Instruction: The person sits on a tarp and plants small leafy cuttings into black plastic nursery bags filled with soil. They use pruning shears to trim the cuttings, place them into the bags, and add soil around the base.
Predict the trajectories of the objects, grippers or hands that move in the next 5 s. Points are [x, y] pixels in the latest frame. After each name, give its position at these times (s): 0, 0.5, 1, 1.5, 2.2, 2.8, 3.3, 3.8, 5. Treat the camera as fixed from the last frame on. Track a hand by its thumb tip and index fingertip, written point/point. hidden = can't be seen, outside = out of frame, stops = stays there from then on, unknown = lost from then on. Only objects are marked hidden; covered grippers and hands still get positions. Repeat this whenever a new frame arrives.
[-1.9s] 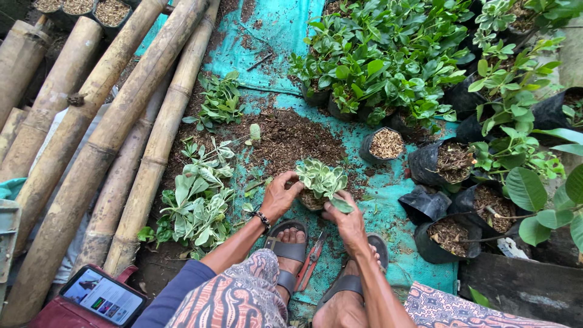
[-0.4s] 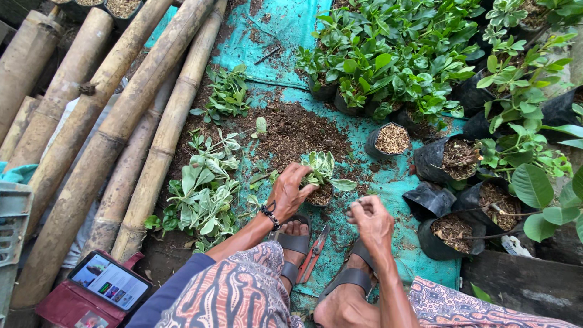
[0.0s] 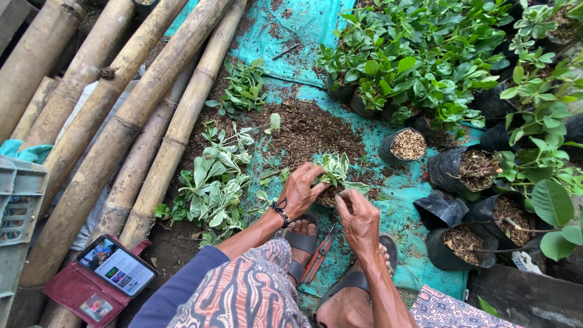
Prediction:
variegated cutting with long flower stalk: hidden hidden hidden hidden [235, 130] [262, 130] [288, 158] [241, 155] [234, 153]
left hand: [325, 184]/[323, 172] [324, 184]/[323, 175] [321, 190]/[322, 178] [280, 177]/[279, 164] [214, 139]/[215, 138] [238, 136]/[245, 134] [276, 178]/[280, 169] [233, 174]/[235, 166] [218, 168]/[219, 155]
right hand: [338, 198]/[342, 195] [332, 198]/[337, 196] [328, 198]/[331, 193] [332, 200]/[332, 197] [328, 195]/[337, 197] [382, 208]/[387, 209] [320, 205]/[321, 194] [302, 241]/[303, 242] [286, 160]/[280, 136]

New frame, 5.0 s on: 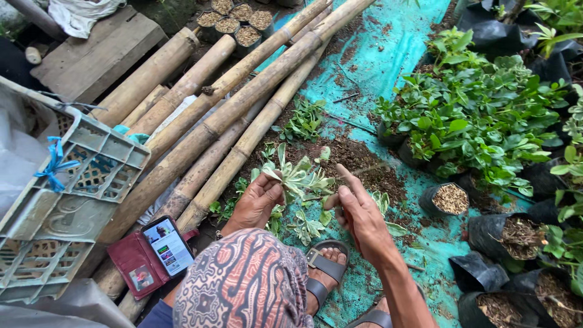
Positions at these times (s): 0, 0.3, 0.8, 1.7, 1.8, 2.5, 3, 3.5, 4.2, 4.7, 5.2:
small black nursery bag with variegated cuttings: [375, 217] [375, 217] [375, 217] [375, 217] [375, 217] [375, 217] [375, 217] [375, 217] [375, 217] [375, 217] [367, 230]
variegated cutting with long flower stalk: [293, 177] [303, 167] [275, 157] [267, 155] [263, 154] [288, 171] [306, 168] [359, 261] [396, 262] [403, 244] [380, 214]
left hand: [277, 186]/[280, 176] [283, 185]/[286, 177] [264, 172]/[264, 161] [255, 169]/[256, 161] [250, 171]/[250, 163] [272, 187]/[275, 179] [283, 186]/[289, 184] [335, 248]/[343, 252] [355, 257]/[362, 260] [336, 236]/[335, 227] [351, 236]/[353, 220]
right hand: [344, 191]/[339, 170] [334, 170]/[331, 151] [367, 151]/[366, 136] [350, 156]/[359, 132] [349, 160]/[359, 138] [329, 169]/[328, 150] [345, 262]/[346, 248] [346, 283]/[359, 242] [380, 263]/[380, 259] [392, 247]/[397, 246] [378, 234]/[390, 229]

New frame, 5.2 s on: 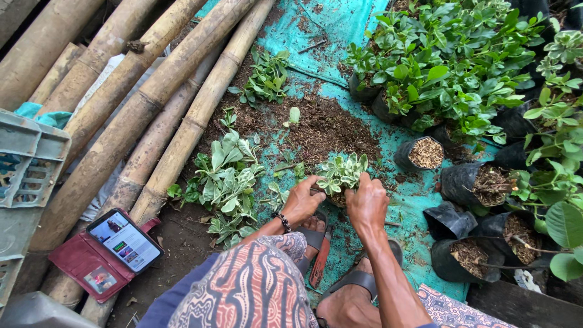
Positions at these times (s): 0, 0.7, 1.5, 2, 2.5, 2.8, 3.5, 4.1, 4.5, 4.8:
small black nursery bag with variegated cuttings: [340, 191] [345, 190] [348, 192] [349, 197] [349, 198] [352, 199] [332, 101] [344, 69] [337, 59] [337, 59]
variegated cutting with long flower stalk: [352, 170] [349, 187] hidden hidden hidden hidden hidden hidden hidden hidden
left hand: [324, 196]/[324, 180] [317, 181]/[324, 161] [322, 188]/[335, 168] [323, 198]/[342, 178] [319, 193]/[339, 173] [321, 190]/[342, 171] [310, 181]/[319, 168] [299, 195]/[309, 183] [297, 198]/[305, 187] [301, 203]/[309, 191]
right hand: [350, 192]/[362, 185] [348, 206]/[355, 196] [340, 203]/[352, 195] [342, 203]/[352, 203] [355, 208]/[352, 209] [352, 204]/[347, 200] [326, 109]/[325, 111] [339, 78]/[338, 82] [337, 120]/[344, 114] [338, 148]/[342, 137]

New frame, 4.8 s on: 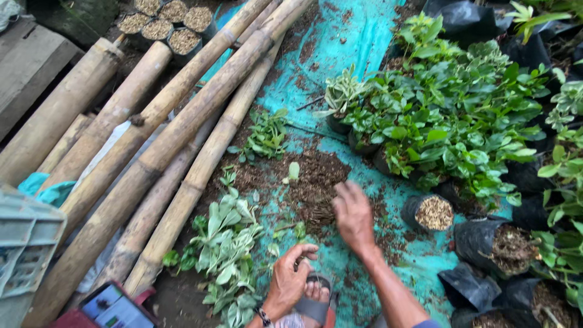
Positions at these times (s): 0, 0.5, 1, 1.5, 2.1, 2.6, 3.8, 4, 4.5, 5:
small black nursery bag of soil: [430, 213] [430, 213] [417, 200] [391, 207] [368, 233] [347, 255] stops
red pruning shears: [330, 315] [330, 315] [330, 315] [330, 315] [330, 315] [330, 315] [330, 315] [330, 315] [330, 315] [322, 305]
branched variegated cutting: hidden hidden hidden hidden hidden hidden [251, 292] [269, 249] [314, 238] [326, 205]
left hand: [304, 264]/[313, 250] [299, 282]/[307, 276] [228, 317]/[229, 313] [157, 287]/[155, 285] [207, 168]/[223, 153] [107, 207]/[130, 190] [116, 230]/[132, 216] [265, 300]/[271, 289] [306, 276]/[309, 261] [311, 251]/[313, 228]
right hand: [341, 202]/[345, 189] [369, 194]/[369, 188] [424, 198]/[418, 207] [399, 215]/[394, 219] [324, 229]/[332, 218] [295, 198]/[296, 197] [272, 293]/[274, 288] [305, 290]/[307, 281] [322, 303]/[332, 293] [314, 299]/[329, 289]

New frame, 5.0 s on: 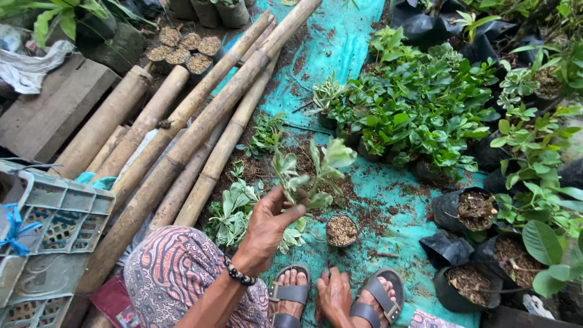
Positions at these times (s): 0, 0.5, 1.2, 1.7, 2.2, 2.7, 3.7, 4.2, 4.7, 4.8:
red pruning shears: [324, 282] [331, 254] [332, 265] [337, 276] hidden hidden [330, 283] [323, 282] [337, 267] [340, 266]
branched variegated cutting: [312, 175] [306, 189] [312, 202] [308, 204] [317, 217] [332, 239] [290, 206] [294, 208] [298, 203] [304, 206]
left hand: [303, 211]/[304, 194] [299, 219]/[299, 206] [307, 233]/[308, 219] [308, 231]/[305, 220] [312, 240]/[312, 228] [321, 257]/[337, 249] [299, 219]/[296, 211] [307, 227]/[303, 219] [314, 229]/[311, 219] [318, 233]/[315, 220]
right hand: [317, 278]/[330, 270] [328, 236]/[327, 215] [323, 226]/[319, 212] [325, 237]/[318, 219] [350, 223]/[355, 200] [373, 228]/[366, 200] [328, 248]/[324, 228] [321, 246]/[317, 230] [332, 235]/[328, 225] [330, 236]/[326, 232]

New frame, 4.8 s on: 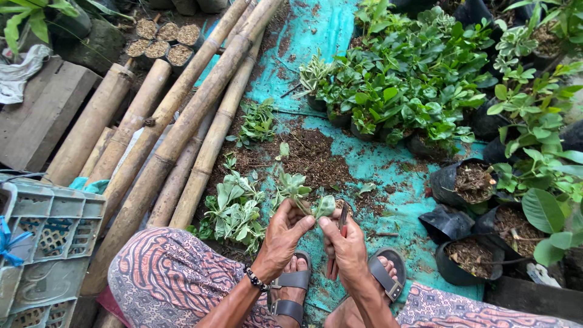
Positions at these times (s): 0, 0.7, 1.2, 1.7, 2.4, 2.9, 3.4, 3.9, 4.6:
red pruning shears: [335, 248] [323, 263] [317, 271] stops
branched variegated cutting: [296, 191] [273, 193] [278, 196] [294, 199] [305, 187] [323, 189] [314, 191] [319, 188] [323, 187]
short thin stick: [387, 234] [387, 234] [387, 234] [387, 234] [390, 232] [347, 203] [345, 201] stops
left hand: [311, 218]/[308, 205] [299, 214]/[295, 201] [302, 204]/[306, 201] [312, 216]/[314, 215] [315, 205]/[316, 193] [323, 198]/[326, 193] [327, 199]/[325, 190] [330, 195]/[329, 189] [331, 191]/[326, 182]
right hand: [324, 219]/[321, 215] [314, 250]/[321, 249] [328, 235]/[324, 229] [325, 228]/[321, 228] [392, 231]/[395, 225] [351, 204]/[354, 199] [347, 201]/[352, 201] [352, 204]/[355, 202] [345, 197]/[350, 197]

